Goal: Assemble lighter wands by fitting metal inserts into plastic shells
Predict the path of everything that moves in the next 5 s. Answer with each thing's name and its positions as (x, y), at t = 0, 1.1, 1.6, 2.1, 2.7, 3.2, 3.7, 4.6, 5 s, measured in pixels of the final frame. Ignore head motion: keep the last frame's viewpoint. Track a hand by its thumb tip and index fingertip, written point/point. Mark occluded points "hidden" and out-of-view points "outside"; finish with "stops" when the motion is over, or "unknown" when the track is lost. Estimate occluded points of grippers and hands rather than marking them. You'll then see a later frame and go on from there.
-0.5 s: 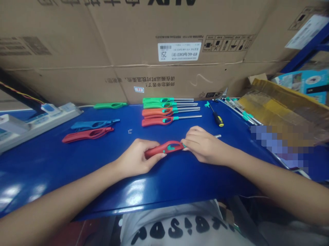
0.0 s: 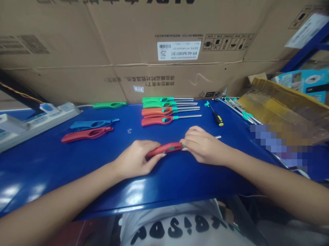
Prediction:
red lighter wand with metal tube: (170, 148) (174, 141) (178, 143) (179, 144) (175, 145) (182, 144) stops
black and yellow screwdriver: (217, 119) (217, 119) (215, 114) (164, 113) (140, 118) (175, 112) (183, 124) (184, 126) (183, 129)
left hand: (164, 156)/(160, 157) (161, 147)/(162, 137) (160, 151)/(166, 142) (162, 153)/(167, 143) (164, 153)/(169, 142) (168, 155)/(172, 142) (166, 149)/(165, 147) (164, 150)/(165, 151) (164, 152)/(165, 153)
right hand: (183, 147)/(181, 146) (189, 141)/(191, 139) (212, 117)/(216, 112) (164, 110)/(162, 113) (143, 117)/(141, 121) (180, 99)/(183, 108) (187, 109)/(189, 119) (186, 115)/(188, 122) (184, 119)/(186, 128)

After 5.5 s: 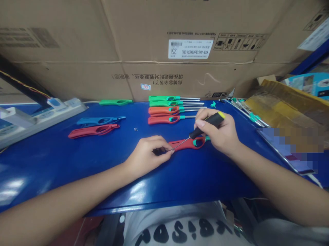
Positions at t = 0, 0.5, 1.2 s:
red lighter wand with metal tube: (188, 143) (182, 146) (185, 145)
black and yellow screwdriver: (199, 130) (184, 131) (188, 117)
left hand: (173, 152)/(173, 153) (176, 161)/(178, 162) (178, 158)/(177, 142)
right hand: (195, 120)/(197, 128) (179, 138)/(169, 116) (179, 128)/(184, 97)

